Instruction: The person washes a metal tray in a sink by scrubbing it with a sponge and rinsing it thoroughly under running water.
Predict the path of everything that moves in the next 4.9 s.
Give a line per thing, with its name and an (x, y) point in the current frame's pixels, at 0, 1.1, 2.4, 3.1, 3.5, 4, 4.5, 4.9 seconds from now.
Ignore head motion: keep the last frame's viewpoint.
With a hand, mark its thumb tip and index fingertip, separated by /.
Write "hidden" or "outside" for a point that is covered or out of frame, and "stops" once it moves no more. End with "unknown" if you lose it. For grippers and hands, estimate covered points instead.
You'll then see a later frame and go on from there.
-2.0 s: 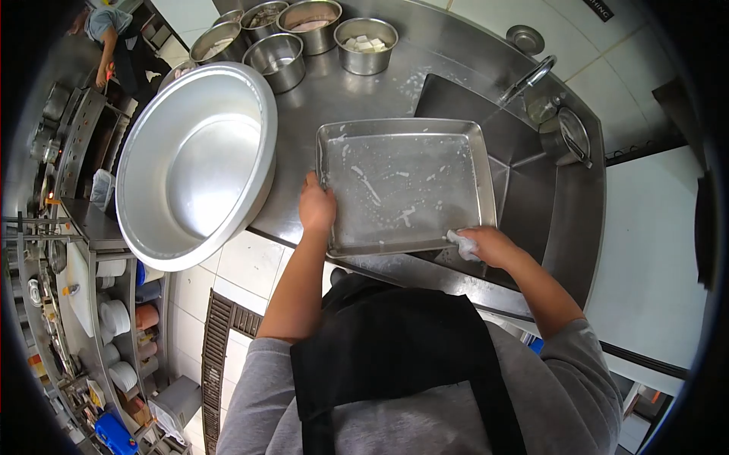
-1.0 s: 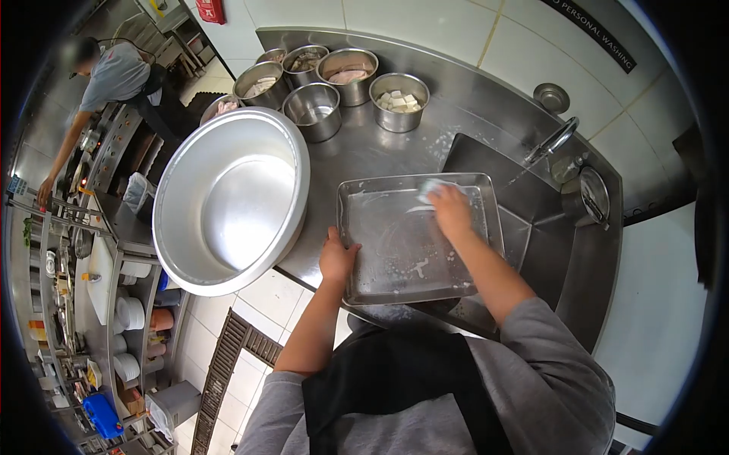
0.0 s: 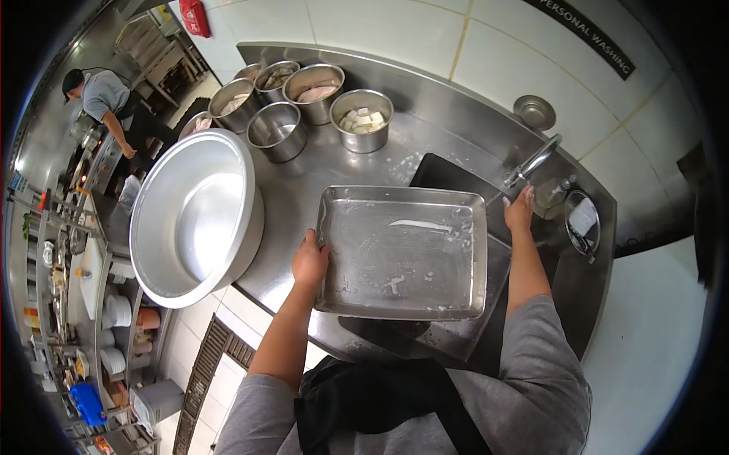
rectangular metal tray: (401, 253) (407, 247) (408, 243) (387, 227) (386, 228) (390, 229) (414, 251) (415, 252)
left hand: (326, 247)/(313, 236) (335, 244)/(323, 236) (332, 246)/(321, 238) (323, 259)/(314, 254) (323, 259)/(314, 255) (323, 258)/(315, 253) (340, 247)/(332, 239) (340, 246)/(332, 238)
right hand: (505, 198)/(528, 183) (444, 215)/(446, 203) (487, 179)/(482, 176) (486, 211)/(483, 212) (483, 216)/(480, 220) (480, 192)/(472, 194) (479, 178)/(469, 175) (483, 182)/(475, 177)

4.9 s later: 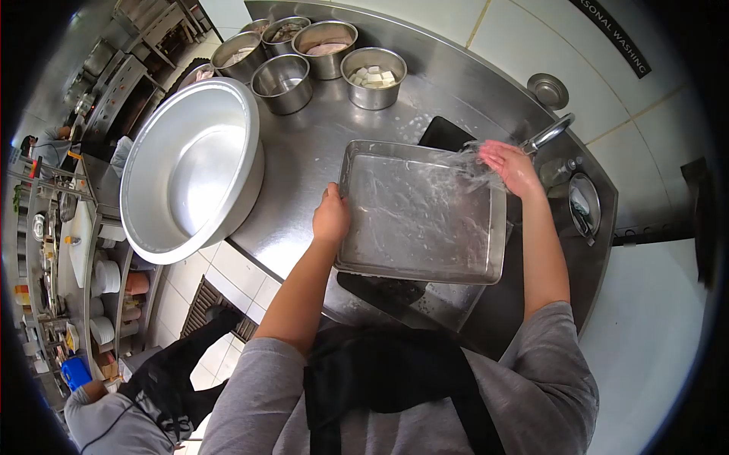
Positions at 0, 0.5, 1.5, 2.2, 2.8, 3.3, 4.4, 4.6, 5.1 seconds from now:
rectangular metal tray: (421, 212) (420, 211) (416, 211) (417, 216) (418, 214) (434, 231) (513, 256) (506, 262) (546, 250)
left hand: (344, 200)/(336, 192) (344, 200)/(335, 192) (342, 198)/(334, 191) (344, 197)/(335, 189) (343, 198)/(335, 191) (366, 201)/(359, 192) (454, 205)/(439, 193) (469, 194)/(459, 177) (513, 171)/(505, 163)
right hand: (495, 149)/(486, 143) (442, 196)/(447, 174) (448, 156)/(454, 153) (453, 162)/(467, 163) (476, 201)/(481, 177) (492, 264)/(482, 264) (566, 294)/(568, 279) (561, 297)/(562, 281) (582, 304)/(600, 283)

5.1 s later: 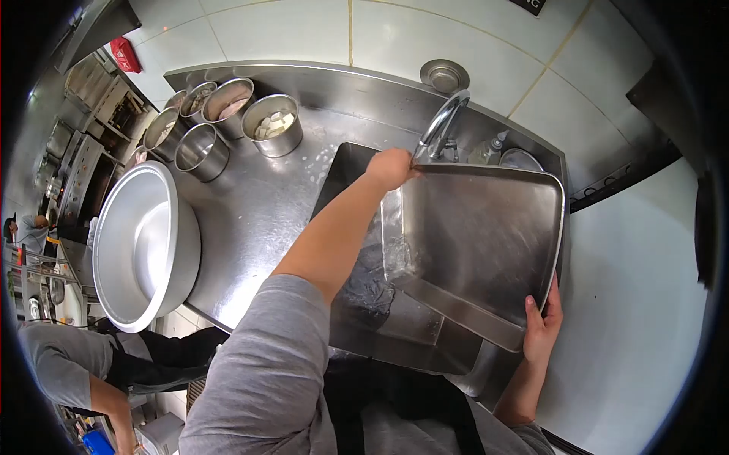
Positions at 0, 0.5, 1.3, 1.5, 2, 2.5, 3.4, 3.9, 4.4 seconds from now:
rectangular metal tray: (473, 248) (480, 248) (482, 221) (479, 220) (479, 222) (476, 222) (475, 222) (482, 220) hidden
left hand: (421, 175)/(412, 169) (400, 164)/(394, 161) (405, 211)/(371, 179) (399, 205)/(365, 180) (395, 210)/(364, 180) (393, 210)/(357, 183) (398, 214)/(360, 178) (389, 211)/(368, 173) (426, 256)/(425, 262)
right hand: (529, 297)/(549, 266) (527, 314)/(552, 289) (522, 300)/(544, 282) (518, 304)/(541, 286) (515, 309)/(542, 290) unknown

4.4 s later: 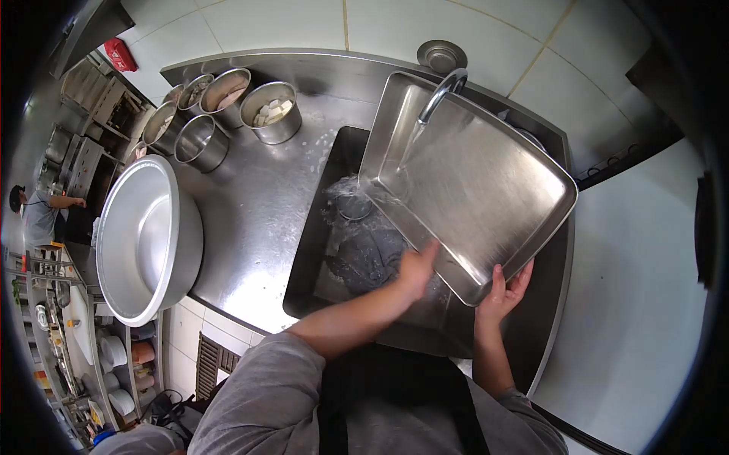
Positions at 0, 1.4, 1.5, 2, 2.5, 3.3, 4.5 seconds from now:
rectangular metal tray: hidden (434, 205) (436, 207) (442, 245) (391, 258) (299, 212) (384, 208)
left hand: (429, 237)/(429, 244) (333, 195)/(327, 166) (334, 206)/(325, 178) (347, 225)/(337, 219) (304, 236)/(296, 234) (241, 276)/(231, 254) (335, 293)/(366, 304)

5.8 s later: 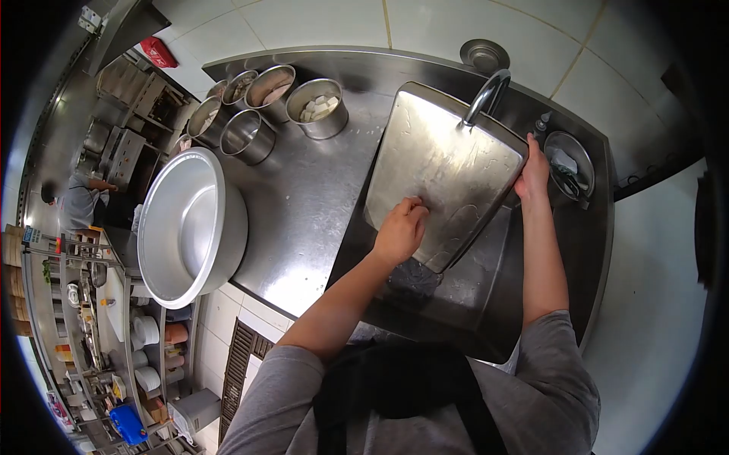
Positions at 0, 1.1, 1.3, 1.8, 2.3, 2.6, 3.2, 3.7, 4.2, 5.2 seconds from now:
rectangular metal tray: (445, 174) (466, 213) (458, 204) (388, 209) (381, 231) (375, 241) (362, 283) (261, 321) (281, 314) (342, 239)
left hand: (420, 222)/(425, 200) (421, 133)/(414, 135) (412, 131)/(425, 149) (311, 209)/(339, 204) (281, 240)/(310, 226) (260, 252)/(293, 233) (214, 261)/(238, 239) (153, 325)/(130, 266) (130, 357)/(86, 351) (163, 345)/(106, 308)
right hand: (530, 135)/(518, 137) (566, 213)/(548, 210) (555, 183)/(542, 186) (439, 132)/(435, 127) (492, 139)/(501, 140) (459, 245)/(439, 260) (502, 268)/(483, 254) (449, 315)/(430, 295) (419, 279)/(416, 273) (452, 201)/(466, 190)

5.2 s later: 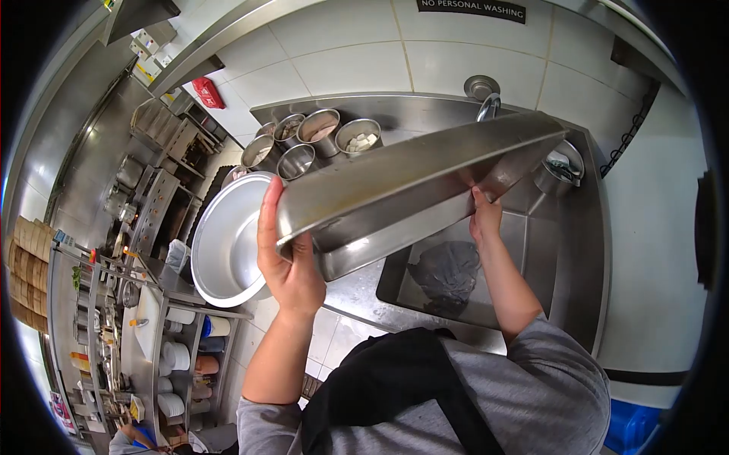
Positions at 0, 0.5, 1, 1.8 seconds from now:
rectangular metal tray: (410, 193) (410, 192) (426, 201) (397, 270)
left hand: (304, 224)/(271, 184) (325, 217)/(292, 185) (347, 249)/(309, 219) (310, 349)/(292, 325)
right hand: (474, 189)/(482, 181) (485, 179)/(491, 179) (462, 211)/(448, 209) (388, 255)/(373, 250)

